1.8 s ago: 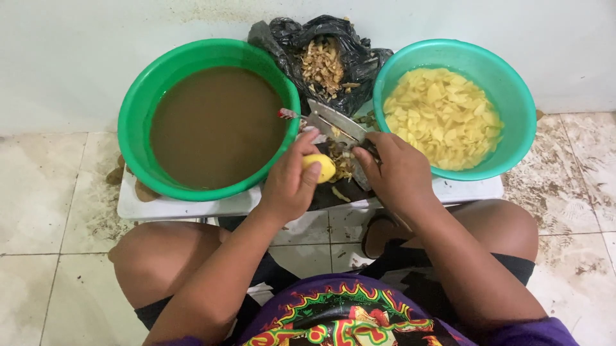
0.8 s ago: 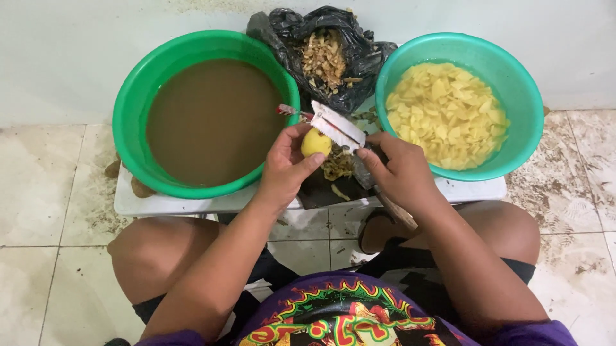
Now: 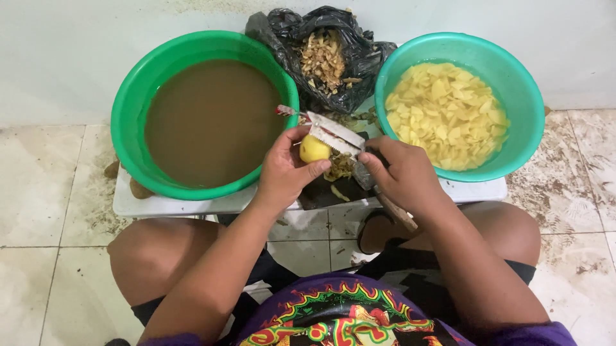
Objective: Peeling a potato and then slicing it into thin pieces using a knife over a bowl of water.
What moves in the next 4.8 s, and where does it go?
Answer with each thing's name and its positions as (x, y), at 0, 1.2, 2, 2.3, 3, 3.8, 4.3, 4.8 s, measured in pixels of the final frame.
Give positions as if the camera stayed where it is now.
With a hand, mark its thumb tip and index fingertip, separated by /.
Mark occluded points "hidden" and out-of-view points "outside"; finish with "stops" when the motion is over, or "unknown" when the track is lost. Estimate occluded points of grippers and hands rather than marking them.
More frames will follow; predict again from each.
peeled yellow potato: (315, 149) (335, 166) (331, 171) (328, 167) (312, 149) (323, 155) (308, 141) (317, 157)
metal peeler with dark handle: (350, 143) (354, 132) (354, 138) (364, 130) (343, 139) (345, 138) (339, 156) (340, 151)
left hand: (330, 166)/(312, 133) (355, 185)/(332, 150) (328, 184)/(343, 142) (334, 188)/(327, 151) (299, 144)/(310, 131) (336, 174)/(322, 138) (315, 169)/(306, 123) (320, 175)/(312, 128)
right hand: (363, 154)/(367, 146) (362, 146)/(370, 144) (357, 156)/(371, 142) (366, 150)/(382, 137) (356, 155)/(355, 152) (358, 155)/(354, 149) (347, 169)/(356, 157) (349, 168)/(356, 153)

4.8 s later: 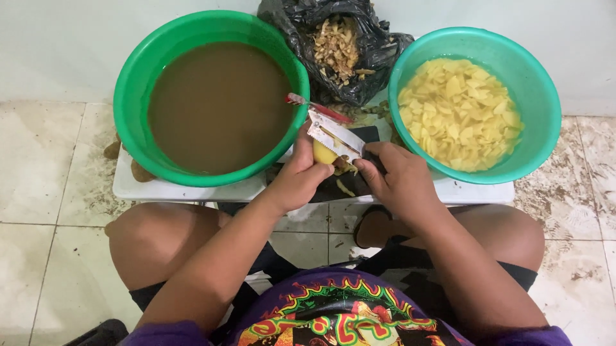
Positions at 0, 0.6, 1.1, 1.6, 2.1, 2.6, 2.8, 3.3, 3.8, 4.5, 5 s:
peeled yellow potato: (325, 150) (324, 145) (319, 146) (337, 153) (331, 150) (321, 130) (320, 130) (315, 142) (317, 142) (319, 143) (328, 151)
metal peeler with dark handle: (349, 144) (353, 137) (349, 145) (369, 124) (367, 126) (348, 151) (347, 151) (348, 151) (370, 123) (374, 119) (375, 121)
left hand: (327, 168)/(322, 119) (329, 166)/(324, 124) (332, 162)/(317, 125) (332, 172)/(338, 126) (326, 169)/(333, 128) (327, 164)/(320, 119) (330, 166)/(316, 116) (331, 166)/(318, 119) (334, 159)/(314, 124) (337, 158)/(321, 113) (334, 165)/(336, 120)
right hand: (358, 162)/(366, 148) (364, 155)/(370, 144) (359, 162)/(366, 149) (374, 144)/(387, 134) (374, 148)/(385, 134) (359, 165)/(367, 149) (359, 166)/(368, 151) (359, 167)/(367, 152) (382, 143)/(389, 134) (384, 139)/(395, 131) (381, 142)/(397, 133)

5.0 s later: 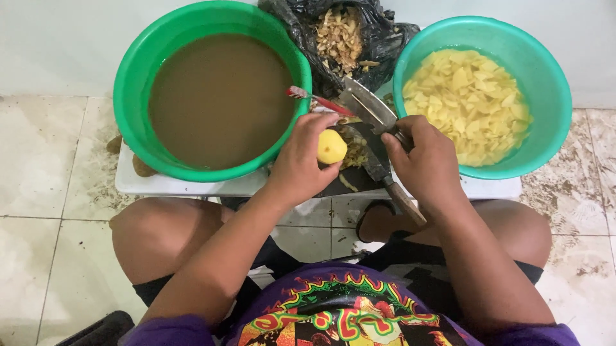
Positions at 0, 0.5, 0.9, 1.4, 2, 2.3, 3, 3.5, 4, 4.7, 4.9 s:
peeled yellow potato: (330, 146) (333, 139) (324, 133) (316, 142) (313, 140) (305, 140) (304, 127) (310, 142) (308, 147) (314, 153) (309, 145)
metal peeler with dark handle: (379, 115) (370, 120) (370, 120) (367, 120) (361, 125) (355, 130) (334, 156) (335, 150) (334, 152) (336, 142) (342, 139)
left hand: (337, 161)/(338, 114) (345, 160)/(335, 119) (331, 155)/(317, 118) (296, 126)/(309, 128) (302, 135)/(303, 118) (292, 135)/(299, 114) (285, 123)/(289, 117) (296, 133)/(294, 124) (297, 136)/(292, 124) (300, 143)/(293, 129) (292, 134)/(292, 124)
right hand: (385, 137)/(401, 128) (384, 142)/(386, 133) (383, 139)/(383, 137) (382, 139)/(384, 135) (377, 142)/(381, 133) (368, 147)/(373, 135) (344, 172)/(354, 157) (345, 170)/(354, 153) (346, 171)/(355, 156) (348, 162)/(355, 152) (353, 160)/(361, 150)

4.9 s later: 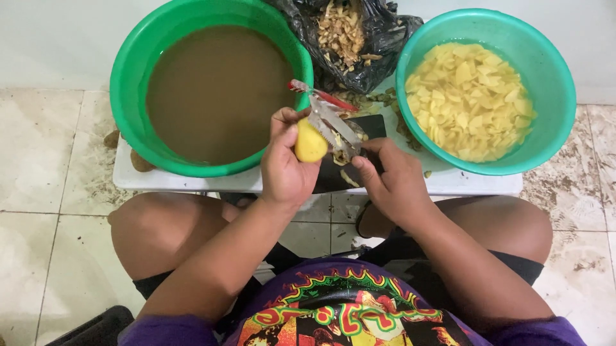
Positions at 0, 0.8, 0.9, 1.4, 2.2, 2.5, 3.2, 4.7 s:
peeled yellow potato: (310, 140) (326, 149) (329, 153) (338, 156) (338, 161) (334, 153) (321, 148) (324, 143)
metal peeler with dark handle: (344, 135) (355, 119) (364, 115) (364, 117) (370, 112) (375, 109) (387, 119) (392, 122)
left hand: (293, 129)/(293, 119) (314, 134)/(318, 122) (318, 139)/(318, 119) (339, 158)/(346, 112) (351, 165)/(356, 126) (351, 164)/(342, 130) (313, 126)/(332, 120) (334, 152)/(334, 127)
right hand: (356, 156)/(363, 145) (366, 143)/(377, 131) (373, 140)/(387, 127) (371, 143)/(383, 129) (377, 138)/(391, 123) (385, 138)/(396, 122) (398, 153)/(394, 149) (385, 183)/(390, 166)

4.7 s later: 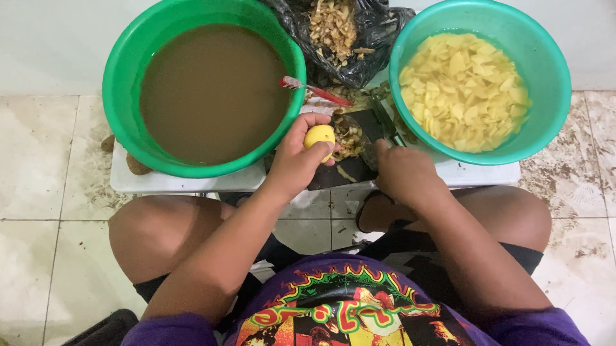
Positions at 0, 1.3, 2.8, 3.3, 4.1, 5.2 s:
peeled yellow potato: (320, 138) (318, 139) (307, 115) (305, 114) (303, 106) (287, 98)
large knife with wooden handle: (372, 158) (394, 97) (386, 145) (385, 143) (375, 148) (390, 134)
left hand: (330, 147)/(329, 123) (314, 135)/(322, 116) (312, 123)/(309, 93) (299, 113)/(309, 90) (318, 126)/(295, 95) (289, 99)/(298, 108)
right hand: (383, 177)/(388, 160) (404, 128)/(417, 89) (407, 163)/(386, 127) (406, 161)/(386, 124) (395, 161)/(375, 127) (406, 145)/(383, 117)

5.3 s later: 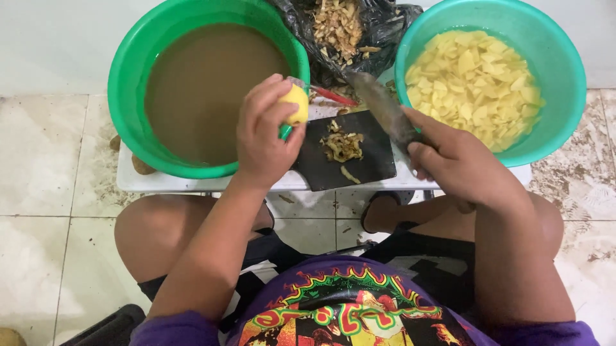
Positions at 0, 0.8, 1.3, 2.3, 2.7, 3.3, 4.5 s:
peeled yellow potato: (294, 104) (283, 96) (249, 104) (264, 97) (293, 107) (293, 106) (298, 107)
large knife with wooden handle: (400, 131) (388, 130) (389, 127) (383, 131) (372, 143) (375, 141) (379, 141)
left hand: (299, 113)/(293, 106) (289, 113)/(279, 67) (252, 116)/(249, 91) (289, 104)/(264, 80) (304, 122)/(301, 88) stops
right hand: (416, 144)/(404, 105) (409, 153)/(388, 108) (412, 152)/(391, 108) (401, 154)/(385, 111) (390, 160)/(376, 119) (394, 160)/(379, 118) (399, 161)/(382, 121)

